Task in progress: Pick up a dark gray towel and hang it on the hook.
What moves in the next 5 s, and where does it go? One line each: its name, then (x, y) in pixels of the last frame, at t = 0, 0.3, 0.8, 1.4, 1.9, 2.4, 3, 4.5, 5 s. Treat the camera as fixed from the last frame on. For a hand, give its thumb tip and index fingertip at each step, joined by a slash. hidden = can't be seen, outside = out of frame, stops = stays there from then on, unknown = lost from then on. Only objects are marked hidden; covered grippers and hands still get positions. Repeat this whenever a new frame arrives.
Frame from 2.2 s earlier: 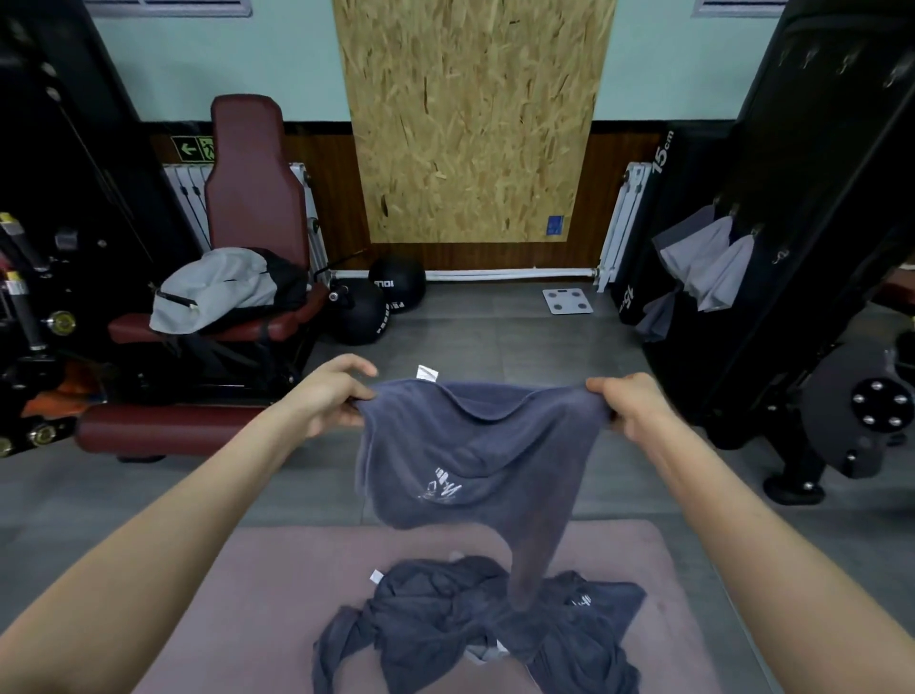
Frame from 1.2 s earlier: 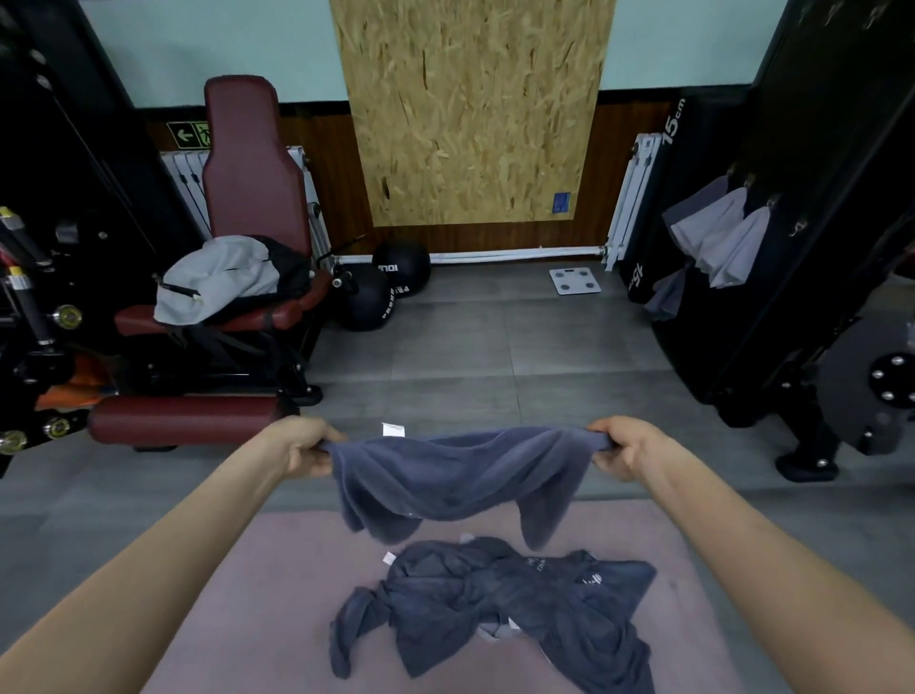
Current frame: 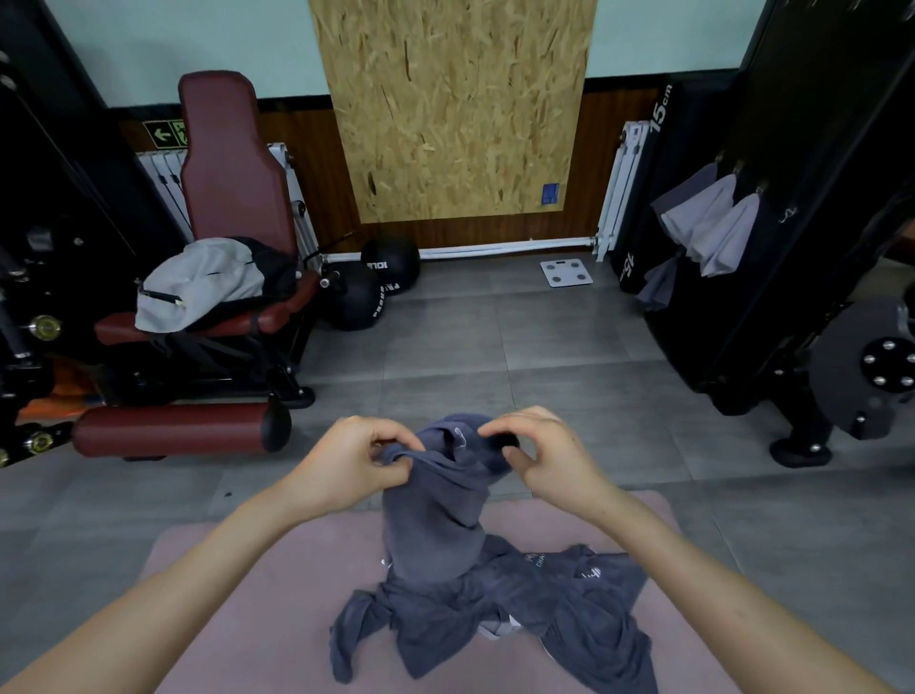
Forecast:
dark gray towel: (436, 501) (420, 528) (412, 514) (433, 544) (452, 577) (448, 505) (460, 579) (454, 486) (476, 479)
left hand: (402, 468)/(424, 461) (381, 449)/(397, 447) (351, 468)/(365, 466) (353, 454)/(365, 452) (376, 441)/(391, 439) (369, 456)/(383, 453) (375, 483)/(397, 478) (428, 384)/(406, 365) (377, 416)/(380, 424)
right hand: (516, 451)/(482, 435) (475, 498)/(439, 471) (515, 507)/(535, 485) (526, 522)/(535, 538) (541, 533)/(540, 543) (571, 494)/(586, 485) (569, 508)/(585, 501) (545, 491)/(531, 465) (549, 441)/(546, 432)

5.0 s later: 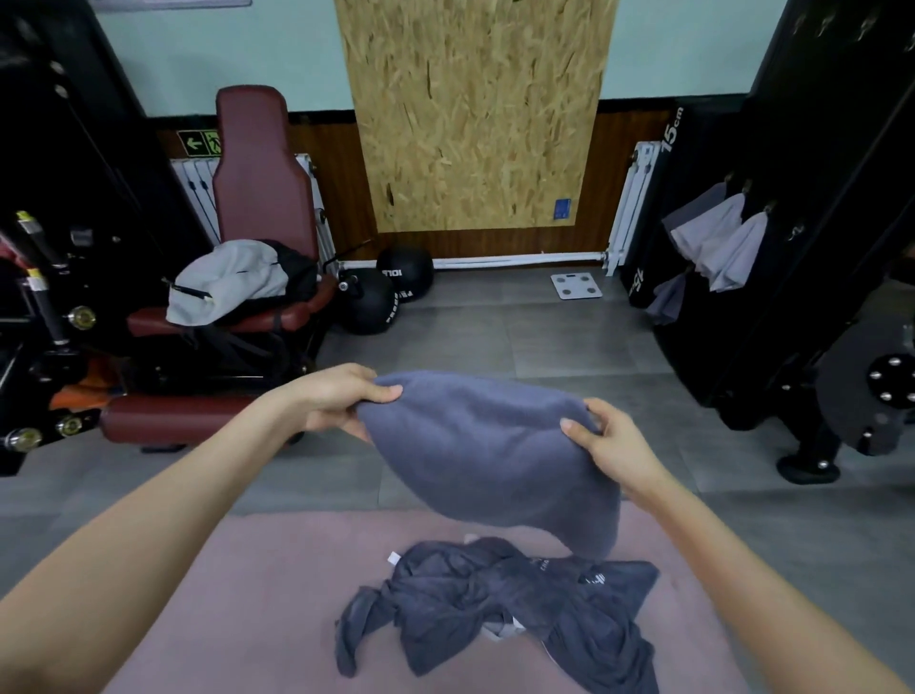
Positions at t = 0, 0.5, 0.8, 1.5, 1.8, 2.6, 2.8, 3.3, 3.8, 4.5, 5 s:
dark gray towel: (493, 455) (525, 452) (519, 436) (523, 453) (530, 493) (633, 409) (637, 362) (637, 271) (669, 225) (733, 244) (749, 245)
left hand: (406, 393)/(407, 402) (407, 381)/(403, 361) (412, 375)/(410, 363) (436, 417)/(404, 362) (464, 441)/(453, 441) (583, 352)/(570, 333) (598, 311)/(585, 296) (614, 231)/(606, 229) (645, 214)/(647, 212) (716, 231)/(729, 230) (771, 241)/(770, 241)
right hand: (561, 423)/(559, 415) (566, 387)/(557, 376) (569, 380)/(560, 370) (575, 402)/(565, 394) (589, 417)/(581, 411) (700, 411)/(693, 386) (705, 357)/(710, 346) (694, 259)/(686, 270) (710, 216)/(720, 208) (745, 238)/(746, 234) (779, 239)/(791, 230)

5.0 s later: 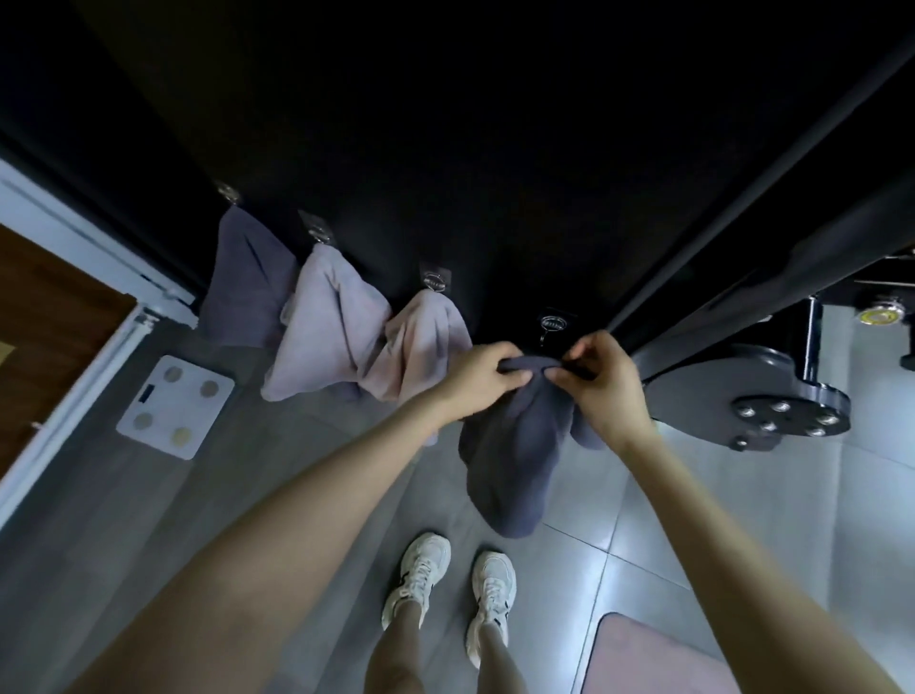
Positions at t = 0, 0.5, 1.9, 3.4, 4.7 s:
dark gray towel: (518, 444) (503, 391) (523, 432) hidden hidden
left hand: (527, 373)/(525, 369) (527, 335)/(510, 340) (547, 336)/(544, 351) outside unknown
right hand: (551, 373)/(573, 361) (557, 336)/(563, 349) (550, 379)/(547, 348) outside outside

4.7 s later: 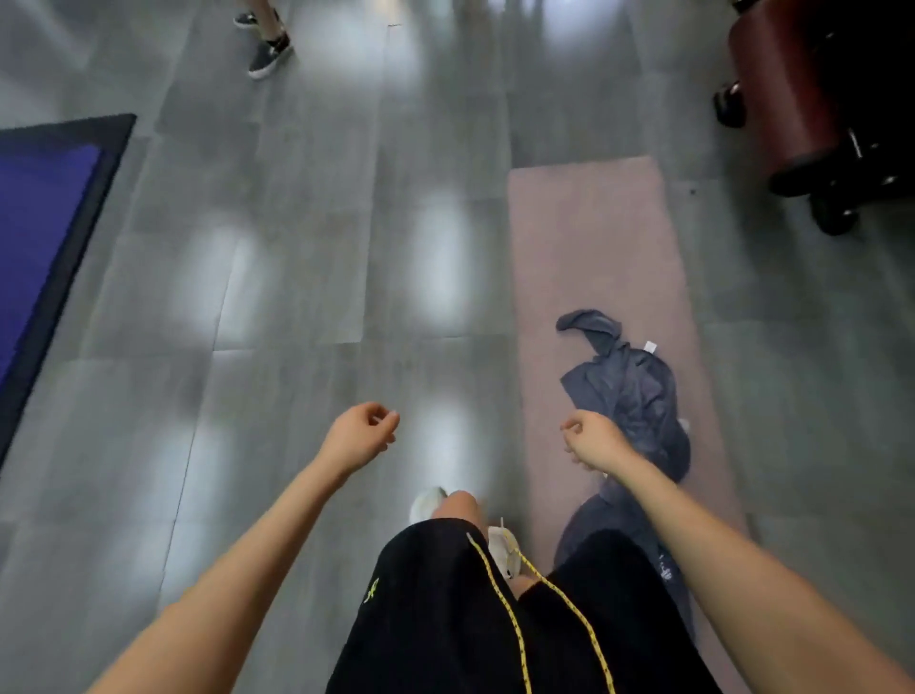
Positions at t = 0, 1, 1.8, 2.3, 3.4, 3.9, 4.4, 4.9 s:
dark gray towel with white logo: (608, 375) (608, 375) (612, 373) (659, 338) (844, 179) (832, 225) (788, 260) (837, 272)
left hand: (397, 415)/(395, 431) (583, 311)/(582, 314) (608, 364)/(615, 368) (696, 349)/(689, 355) outside outside outside outside
right hand: (568, 434)/(557, 432) (629, 398)/(624, 403) (624, 393)/(618, 397) (706, 355)/(699, 361) outside outside outside outside

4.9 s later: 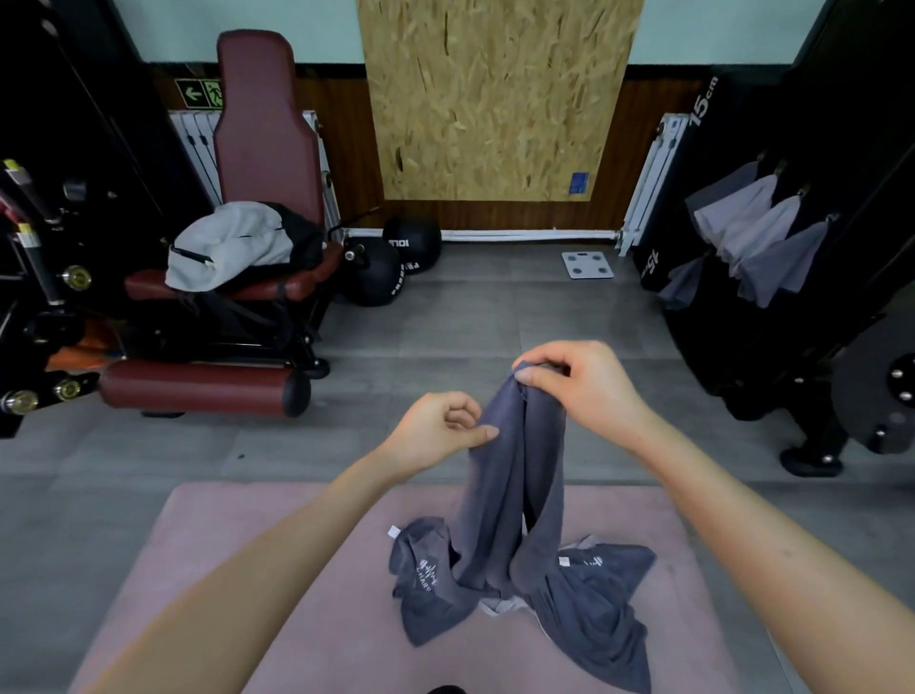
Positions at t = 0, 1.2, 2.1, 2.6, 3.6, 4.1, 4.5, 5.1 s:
dark gray towel with white logo: (510, 486) (452, 560) (535, 449) (503, 494) (501, 529) (475, 433) (440, 389) (428, 454)
left hand: (493, 436)/(477, 429) (496, 436)/(480, 430) (449, 399)/(441, 391) (423, 347)/(423, 347) (520, 407)/(493, 394) (474, 298)/(474, 294) (409, 245)/(411, 243) (276, 339)/(285, 332)
right hand: (519, 373)/(511, 370) (484, 438)/(479, 428) (594, 341)/(592, 345) (604, 400)/(599, 390) (488, 379)/(503, 384) (524, 466)/(549, 475) (537, 505)/(537, 505) (635, 518)/(624, 492)

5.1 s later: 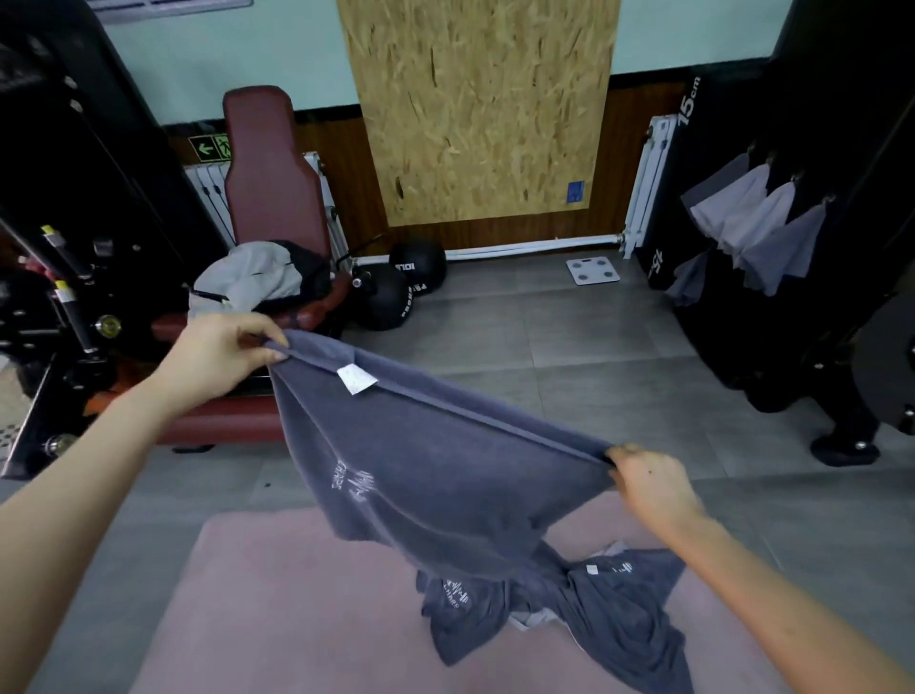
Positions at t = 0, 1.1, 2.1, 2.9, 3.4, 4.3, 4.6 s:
dark gray towel with white logo: (429, 458) (463, 490) (486, 498) (472, 538) (464, 568) (454, 585) (446, 566)
left hand: (280, 360)/(285, 353) (265, 408)/(283, 398) (328, 408)/(340, 432) (369, 501)/(373, 512) (418, 541)/(435, 530) (465, 505)/(439, 522) (431, 537)/(425, 535)
right hand: (637, 508)/(623, 483) (623, 440)/(626, 440) (627, 381)/(665, 403) (567, 472)/(570, 481) (506, 538)/(501, 525) (484, 563)/(450, 516) (517, 525)/(505, 496)

